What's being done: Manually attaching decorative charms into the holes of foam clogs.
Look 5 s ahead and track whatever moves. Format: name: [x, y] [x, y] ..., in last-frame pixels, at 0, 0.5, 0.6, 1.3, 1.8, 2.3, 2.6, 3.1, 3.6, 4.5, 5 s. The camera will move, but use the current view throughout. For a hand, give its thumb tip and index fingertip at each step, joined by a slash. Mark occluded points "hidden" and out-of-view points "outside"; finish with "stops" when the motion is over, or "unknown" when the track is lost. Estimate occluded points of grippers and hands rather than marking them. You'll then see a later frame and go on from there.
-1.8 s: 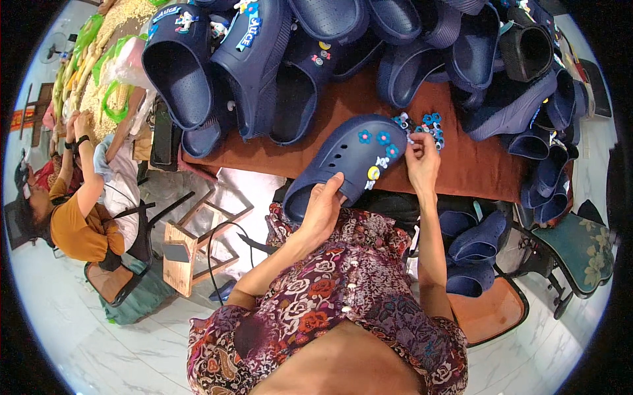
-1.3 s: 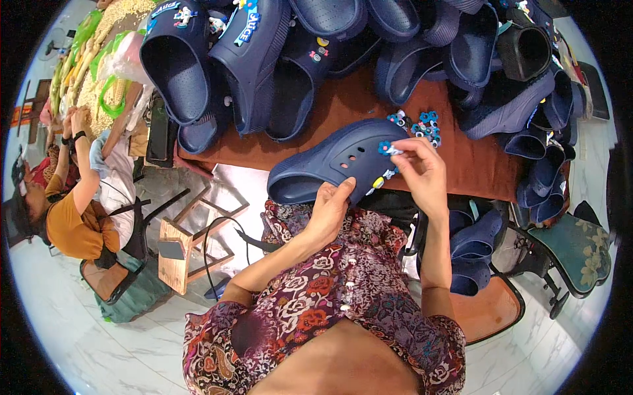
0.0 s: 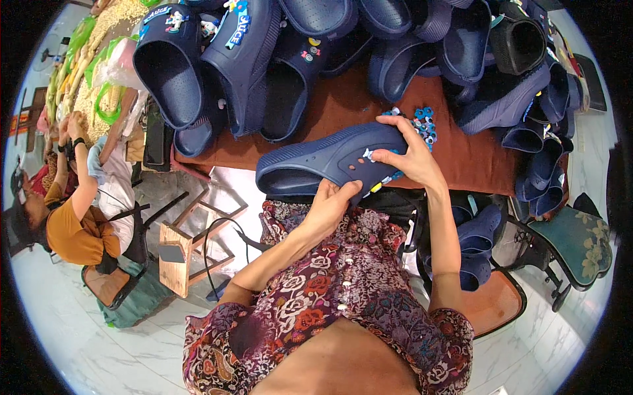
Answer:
white cartoon character charm: [368, 155] [364, 153] [362, 153] [342, 153] [338, 159] [344, 161] [347, 159] [353, 158] [364, 158] stops
small white heart charm: hidden hidden hidden hidden hidden hidden hidden hidden [411, 130] [357, 166] [355, 164]
left hand: [359, 180]/[362, 163] [359, 179]/[358, 156] [357, 179]/[357, 157] [333, 173]/[338, 162] [325, 175]/[330, 166] [332, 175]/[337, 168] [335, 173]/[341, 167] [340, 173]/[346, 165] [350, 175]/[352, 161] [355, 174]/[358, 166] [348, 166]/[351, 163]
right hand: [373, 157]/[382, 123] [370, 154]/[378, 123] [368, 154]/[377, 122] [423, 135]/[421, 128] [416, 131]/[420, 124] [391, 144]/[395, 138] [422, 133]/[424, 128] [415, 131]/[421, 123] [416, 135]/[417, 129] [366, 166]/[368, 163] [359, 172]/[361, 164]

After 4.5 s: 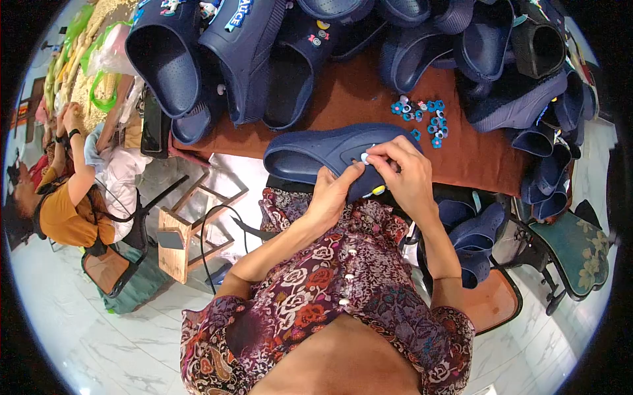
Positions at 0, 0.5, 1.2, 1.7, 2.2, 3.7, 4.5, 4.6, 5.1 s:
left hand: [361, 166]/[364, 157] [354, 156]/[357, 153] [354, 156]/[347, 148] [351, 153]/[351, 149] [336, 167]/[346, 155] [339, 172]/[345, 165] [339, 172]/[349, 160] stops
right hand: [373, 158]/[375, 154] [365, 164]/[368, 156] [369, 173]/[368, 158] [403, 161]/[401, 152] [434, 155]/[440, 144] [417, 113]/[417, 100] [426, 122]/[426, 115] [427, 120]/[427, 114] [419, 116]/[423, 112]

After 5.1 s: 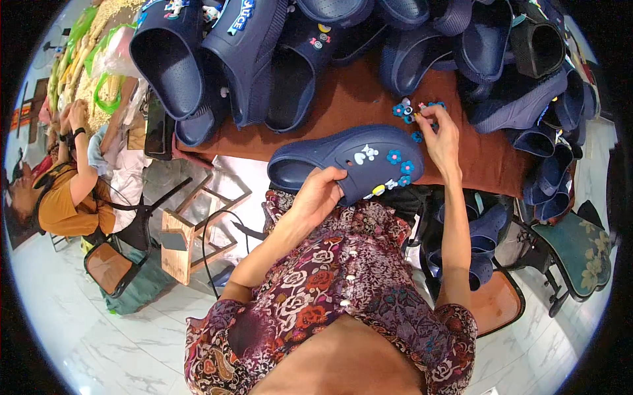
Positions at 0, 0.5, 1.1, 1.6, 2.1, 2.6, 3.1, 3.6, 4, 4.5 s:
white cartoon character charm: [370, 152] hidden hidden hidden hidden hidden hidden hidden hidden [378, 168]
small white heart charm: [360, 158] hidden hidden hidden hidden hidden hidden hidden hidden [368, 172]
yellow and white cartoon charm: [415, 116] [354, 168] [353, 168] [356, 171] [358, 171] [360, 176] [357, 173] stops
left hand: [343, 171]/[352, 161] [346, 174]/[353, 161] [346, 172]/[352, 171] [351, 170]/[354, 178] [352, 172]/[357, 178] [354, 170]/[359, 172] [353, 171]/[357, 177] [354, 171]/[360, 175] [355, 175]/[360, 175] [358, 171]/[362, 169]
right hand: [419, 118]/[423, 114] [363, 168]/[363, 161] [361, 171]/[362, 164] [362, 175]/[363, 167] [360, 181]/[367, 174] [366, 176]/[365, 168] [361, 182]/[368, 175] [364, 185]/[367, 171] [362, 187]/[365, 173] [388, 178]/[392, 166]

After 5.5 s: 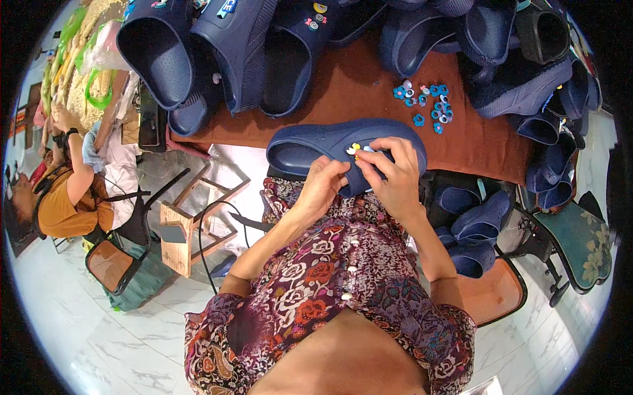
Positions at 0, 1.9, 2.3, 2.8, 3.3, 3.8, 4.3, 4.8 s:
navy clog with flower charms: [344, 154] [339, 115] [382, 92] [475, 65] [554, 45] [537, 20] [519, 10] outside
white cartoon character charm: hidden [331, 92] [357, 66] [455, 31] hidden hidden hidden hidden
small white heart charm: [367, 149] [323, 101] [350, 78] [449, 48] hidden hidden hidden hidden
yellow and white cartoon charm: [353, 149] [311, 110] [337, 91] [436, 66] hidden hidden hidden hidden
left hand: [344, 160]/[352, 154] [341, 145]/[345, 126] [372, 134]/[379, 108] [407, 178]/[426, 153] [340, 127]/[347, 115] [340, 125]/[349, 116] [330, 124]/[342, 116] [328, 125]/[340, 116]
right hand: [362, 164]/[364, 154] [404, 115]/[418, 94] [338, 180]/[362, 142] [426, 161]/[460, 128] [573, 107]/[552, 81] [569, 46]/[546, 35] [564, 54]/[538, 32] [471, 200]/[481, 200]

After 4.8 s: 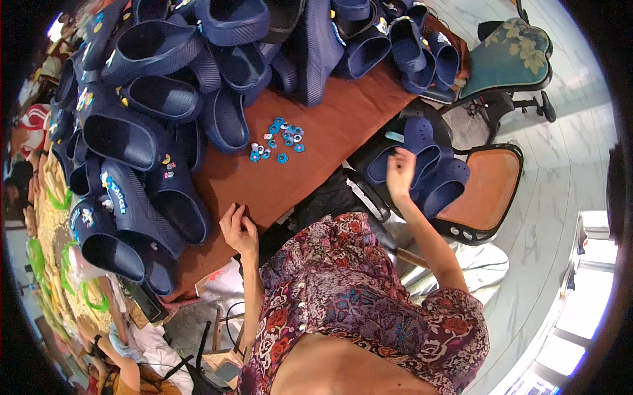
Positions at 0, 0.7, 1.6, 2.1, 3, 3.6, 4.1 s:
plain navy clog: [419, 150] [417, 154] [238, 210] [229, 220] [234, 216] [229, 216] [236, 212]
left hand: [243, 217]/[243, 206] [249, 213]/[247, 204] [232, 222]/[227, 214] [250, 223]/[233, 216] [252, 223]/[232, 216] [264, 227]/[251, 212] [262, 210]/[255, 206]
right hand: [392, 156]/[399, 147] [419, 142]/[420, 150] [270, 225]/[277, 218] [272, 215]/[266, 208] [267, 203]/[262, 178] [267, 212]/[264, 191] [286, 127]/[281, 122]

